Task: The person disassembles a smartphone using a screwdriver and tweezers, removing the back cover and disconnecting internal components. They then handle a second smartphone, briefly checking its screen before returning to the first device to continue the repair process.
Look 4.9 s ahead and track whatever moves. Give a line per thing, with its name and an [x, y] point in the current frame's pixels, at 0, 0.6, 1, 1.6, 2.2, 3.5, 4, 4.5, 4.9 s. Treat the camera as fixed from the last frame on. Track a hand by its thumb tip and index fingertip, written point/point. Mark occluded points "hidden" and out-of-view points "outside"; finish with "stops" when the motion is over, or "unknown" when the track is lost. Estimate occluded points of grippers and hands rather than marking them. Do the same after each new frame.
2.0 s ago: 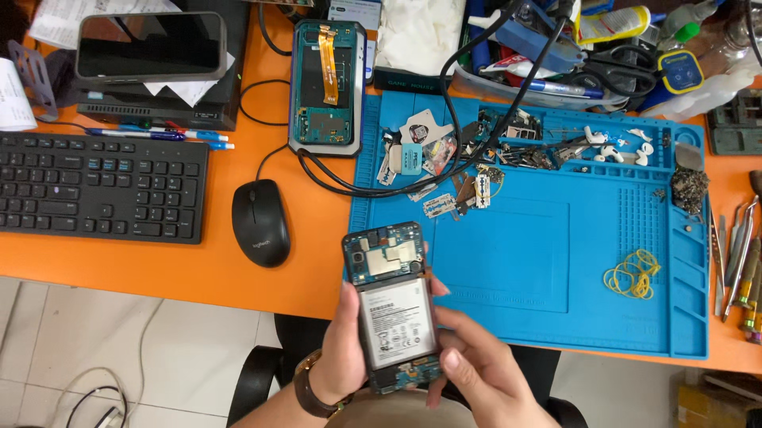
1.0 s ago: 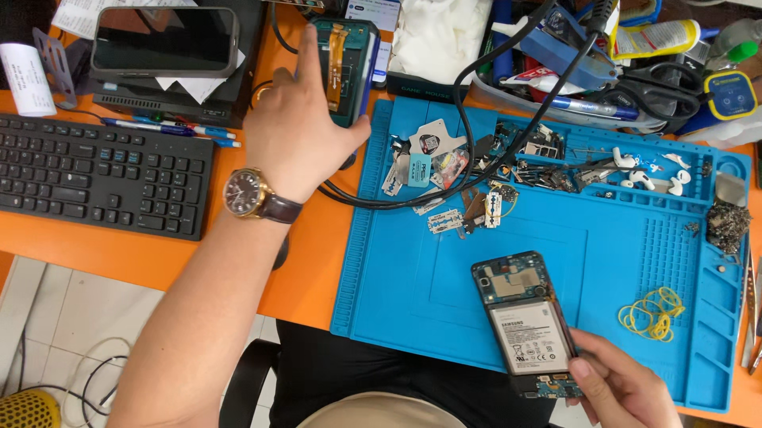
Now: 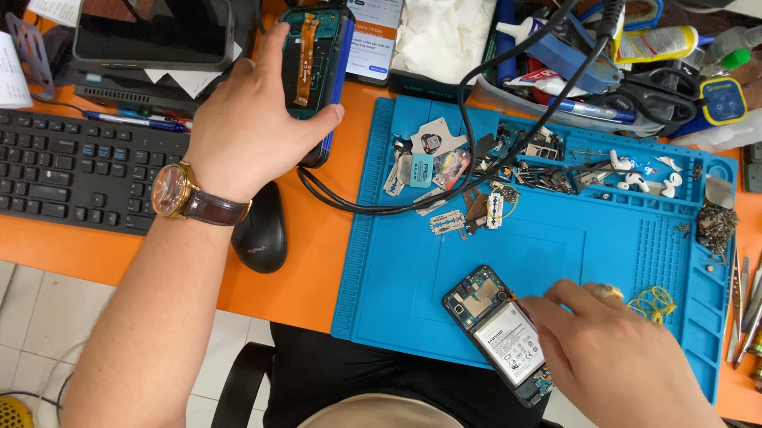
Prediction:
opened Samsung smartphone with white battery: [501, 336] [503, 328] [503, 328] [503, 328] [503, 328] [512, 336] [510, 336] [479, 323] [465, 314]
stack of phone housings with orange flex cable: [310, 78] [315, 70] [322, 69] [324, 77] [327, 77] [352, 123] stops
left hand: [337, 108]/[282, 22] [340, 105]/[281, 19] [346, 104]/[280, 20] [349, 109]/[288, 24] [351, 106]/[289, 20] [457, 352]/[483, 310] [477, 356]/[536, 309] [468, 359]/[482, 292] [466, 374]/[482, 316]
right hand: [534, 330]/[523, 308] [366, 112]/[363, 56] [368, 105]/[365, 50] [369, 103]/[366, 51] [375, 100]/[357, 69] [612, 375]/[610, 328] [633, 375]/[617, 343] [607, 358]/[593, 332] [560, 337]/[548, 312]

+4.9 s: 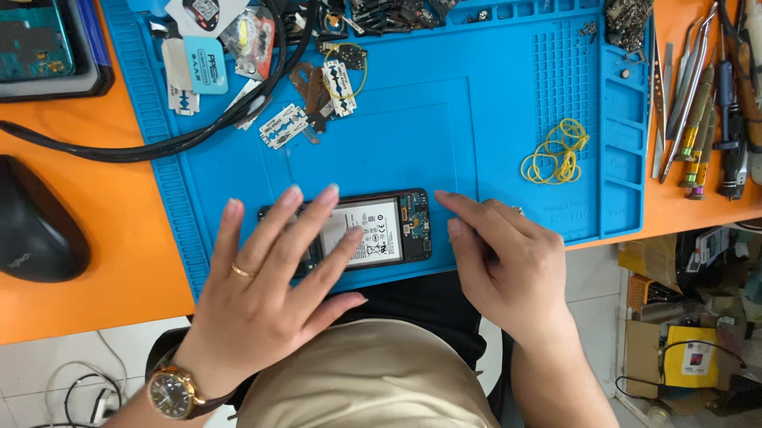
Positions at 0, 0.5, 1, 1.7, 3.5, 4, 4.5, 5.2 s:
opened Samsung smartphone with white battery: [348, 233] [346, 235] [360, 235] [353, 255] [344, 227] [340, 226] [342, 223] [339, 230]
small yellow-brown screwdriver: [698, 109] [698, 109] [698, 109] [698, 109] hidden [532, 228] [482, 267] [433, 286]
phone motherboard with metal shields: hidden [289, 243] [307, 240] [293, 254] [396, 214] [396, 215] [401, 212] [393, 216]
left hand: [368, 296]/[361, 231] [300, 351]/[296, 308] [318, 293]/[255, 218] [312, 315]/[282, 206] [359, 268]/[326, 192] [371, 274]/[368, 236] [381, 277]/[378, 236] outside/[181, 300]
right hand: [459, 221]/[441, 196] [424, 231]/[421, 226] [427, 224]/[421, 217] [388, 258]/[385, 233] unknown

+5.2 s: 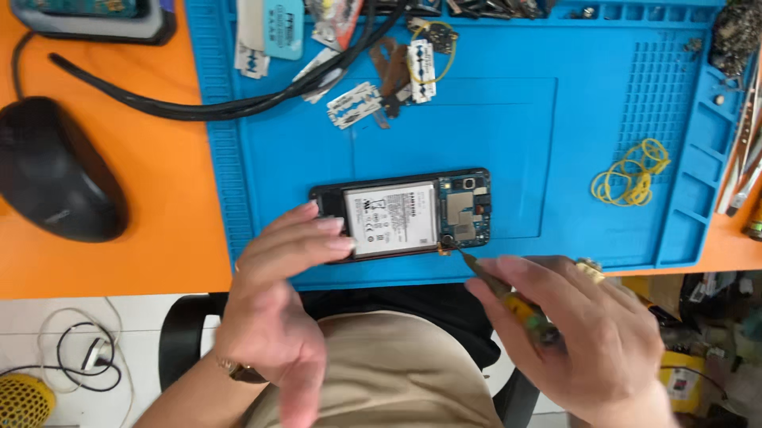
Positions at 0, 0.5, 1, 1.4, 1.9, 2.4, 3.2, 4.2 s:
small yellow-brown screwdriver: [506, 295] [497, 287] [487, 280] [480, 274] [546, 259] [599, 227] [582, 221] [569, 219]
left hand: outside/[269, 283] [124, 394]/[146, 228] [253, 316]/[219, 259] [425, 272]/[426, 245] [343, 187]/[333, 176] outside [249, 124]/[253, 67] [443, 281]/[465, 224]
right hand: [480, 282]/[497, 260] [504, 306]/[474, 259] [494, 306]/[469, 263] [526, 312]/[495, 296] [555, 283]/[562, 254] [586, 225]/[598, 211] [572, 215]/[579, 206] outside

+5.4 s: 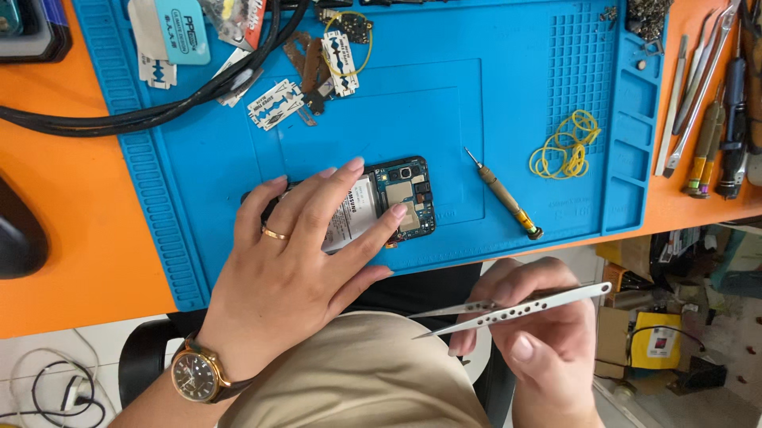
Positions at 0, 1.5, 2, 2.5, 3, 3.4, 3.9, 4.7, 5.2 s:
perforated steel tweezers: [518, 309] [424, 281] [459, 316] [458, 296] stops
left hand: [390, 262]/[403, 206] [391, 264]/[403, 206] [387, 267]/[413, 233] [376, 258]/[411, 234] [373, 267]/[402, 246] [372, 265]/[404, 244] [367, 259]/[413, 236] stops
right hand: [517, 339]/[504, 302] [429, 297]/[423, 300] [448, 328]/[463, 313] [446, 295]/[453, 291] [443, 294]/[449, 291] [442, 295]/[451, 292] [446, 296]/[456, 293] [440, 297]/[448, 291] [443, 301]/[453, 296]

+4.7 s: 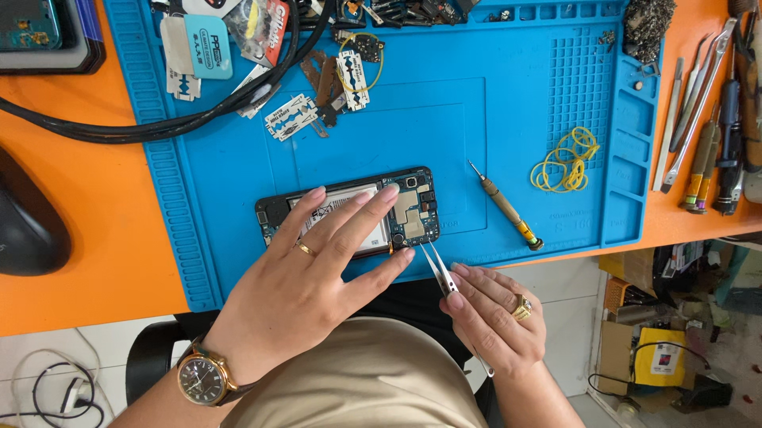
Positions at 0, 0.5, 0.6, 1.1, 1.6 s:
perforated steel tweezers: [454, 300] [459, 301] [461, 303] [486, 305] [510, 299]
phone motherboard with metal shields: [411, 209] [418, 212] [419, 211] [420, 210] [430, 217]
left hand: [374, 263]/[417, 246] [374, 263]/[416, 245] [375, 264]/[416, 244] [430, 252]/[427, 191] [441, 239]/[455, 146]
right hand: [443, 303]/[450, 297] [446, 306]/[456, 302] [447, 310]/[458, 303] [473, 304]/[487, 299] [499, 304]/[513, 288]

